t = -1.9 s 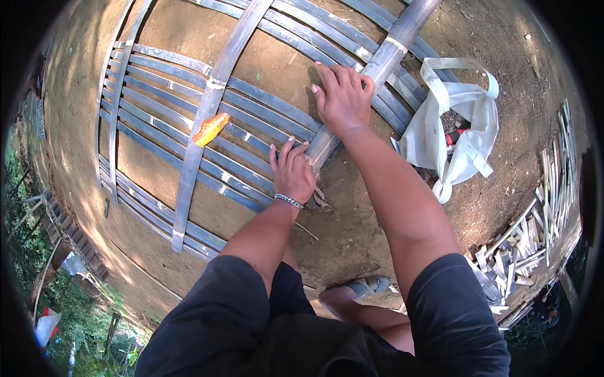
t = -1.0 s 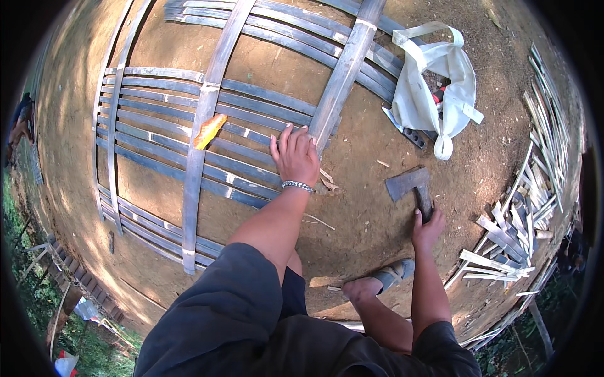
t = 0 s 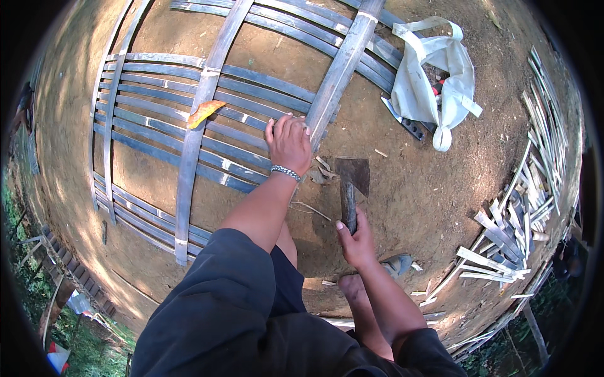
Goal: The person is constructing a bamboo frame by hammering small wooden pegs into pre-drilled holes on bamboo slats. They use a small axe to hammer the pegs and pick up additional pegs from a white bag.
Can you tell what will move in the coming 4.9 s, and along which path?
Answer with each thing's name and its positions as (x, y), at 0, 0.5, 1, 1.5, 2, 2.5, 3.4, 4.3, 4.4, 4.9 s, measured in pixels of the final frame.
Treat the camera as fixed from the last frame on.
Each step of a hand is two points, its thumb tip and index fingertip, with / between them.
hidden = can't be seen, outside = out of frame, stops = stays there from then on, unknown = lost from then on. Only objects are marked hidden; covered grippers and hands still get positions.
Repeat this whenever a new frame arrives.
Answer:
small axe with dark handle: (350, 188) (357, 181) (335, 169) (332, 146) (356, 155) (374, 144) stops
left hand: (305, 130)/(303, 124) (310, 130)/(307, 127) (311, 131)/(309, 126) (310, 132)/(310, 125) (311, 132)/(308, 129) (311, 133)/(307, 126) (310, 134)/(309, 123) (313, 140)/(306, 121) stops
right hand: (337, 224)/(349, 208) (343, 219)/(356, 202) (329, 204)/(342, 186) (330, 186)/(341, 167) (348, 187)/(363, 171) (317, 142)/(323, 129) (313, 133)/(316, 132) (320, 127)/(321, 123) stops

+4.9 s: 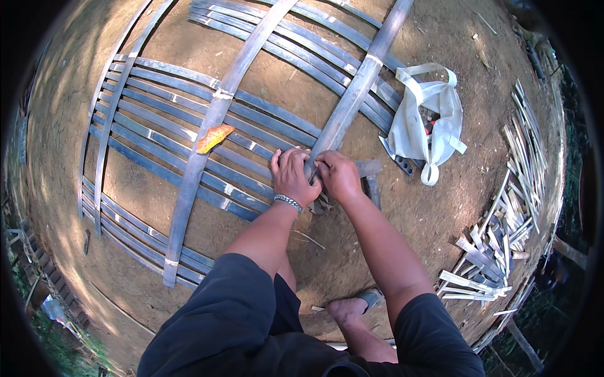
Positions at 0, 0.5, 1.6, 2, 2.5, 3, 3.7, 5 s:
small axe with dark handle: (371, 178) (371, 178) (371, 178) (371, 178) (366, 181) (368, 180) (337, 181) (371, 186)
right hand: (318, 164)/(319, 159) (317, 166)/(317, 161) (319, 168)/(316, 163) (323, 169)/(323, 161) (365, 204)/(374, 193) (368, 214)/(382, 200) (340, 215)/(348, 191) (315, 170)/(318, 163)

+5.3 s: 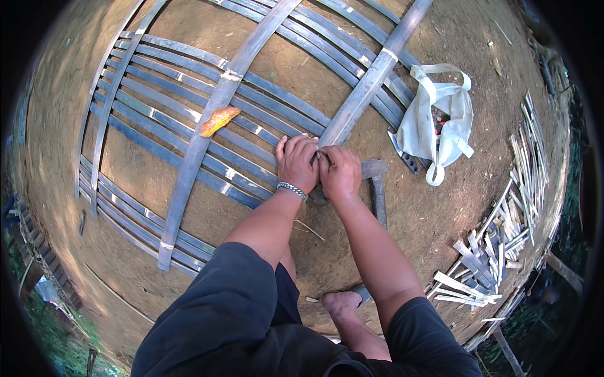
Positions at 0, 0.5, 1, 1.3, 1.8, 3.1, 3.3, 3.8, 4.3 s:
small axe with dark handle: (377, 182) (377, 182) (371, 178) (375, 179) (343, 174) (358, 179) (372, 202) (350, 241) (328, 192)
left hand: (317, 156)/(316, 147) (317, 156)/(318, 148) (320, 154)/(318, 154) (322, 153)/(320, 154) (319, 154)/(319, 153) (321, 154)/(320, 151) (316, 155)/(316, 144) (358, 102)/(366, 88) (367, 107)/(381, 95)
right hand: (321, 156)/(324, 153) (323, 156)/(325, 153) (363, 182)/(383, 171) (372, 205)/(388, 196) (343, 203)/(352, 179) (355, 208)/(365, 185) (365, 227)/(377, 210) (346, 267)/(356, 247) (334, 225)/(343, 195)

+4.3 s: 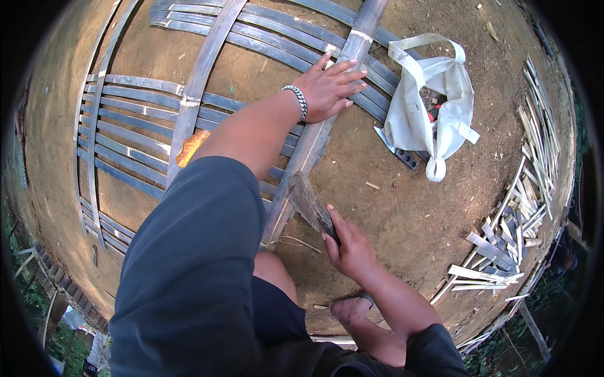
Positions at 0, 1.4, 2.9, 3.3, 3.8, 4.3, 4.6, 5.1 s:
small axe with dark handle: (312, 207) (274, 212) (378, 211) (375, 212) (380, 212) (362, 213) (349, 196) (338, 178)
right hand: (325, 239)/(330, 208) (318, 239)/(304, 204) (376, 240)/(391, 220) (377, 239)/(391, 219) (381, 242)/(397, 221) (356, 242)/(368, 215) (346, 228)/(354, 204) (344, 211)/(352, 179)

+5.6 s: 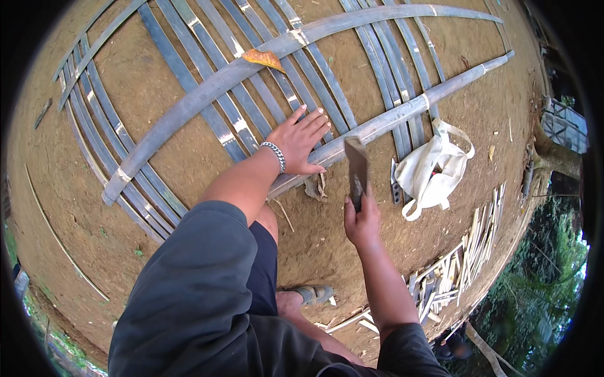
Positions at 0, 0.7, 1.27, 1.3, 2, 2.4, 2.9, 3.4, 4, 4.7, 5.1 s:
small axe with dark handle: (357, 171) (386, 185) (352, 169) (356, 170) (353, 174) (353, 174) (351, 172) (359, 176) (378, 199) (367, 195) (374, 226)
right hand: (346, 202)/(360, 176) (357, 200)/(369, 184) (345, 197)/(359, 177) (345, 197)/(360, 177) (341, 197)/(357, 179) (339, 198)/(353, 181) (340, 198)/(356, 176) (342, 202)/(357, 185) (344, 201)/(360, 182) (356, 217)/(374, 196) (360, 249)/(380, 234)

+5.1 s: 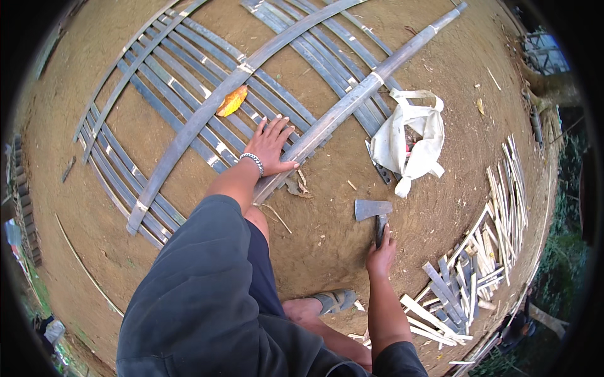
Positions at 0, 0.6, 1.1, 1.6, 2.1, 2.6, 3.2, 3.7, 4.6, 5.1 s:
left hand: (295, 163)/(290, 126) (324, 162)/(303, 123) (322, 154)/(302, 125) (311, 150)/(302, 126) (310, 153)/(303, 125) (298, 144)/(297, 122) (303, 145)/(300, 128) (306, 146)/(303, 129) (287, 139)/(292, 124) (288, 139)/(292, 125)
right hand: (373, 244)/(388, 224) (335, 201)/(346, 186) (322, 162)/(330, 150) (324, 147)/(328, 140) (324, 146)/(329, 140) (316, 157)/(323, 150) (315, 161)/(324, 152) (318, 160)/(326, 153) (365, 145)/(372, 141) (410, 140)/(406, 136)

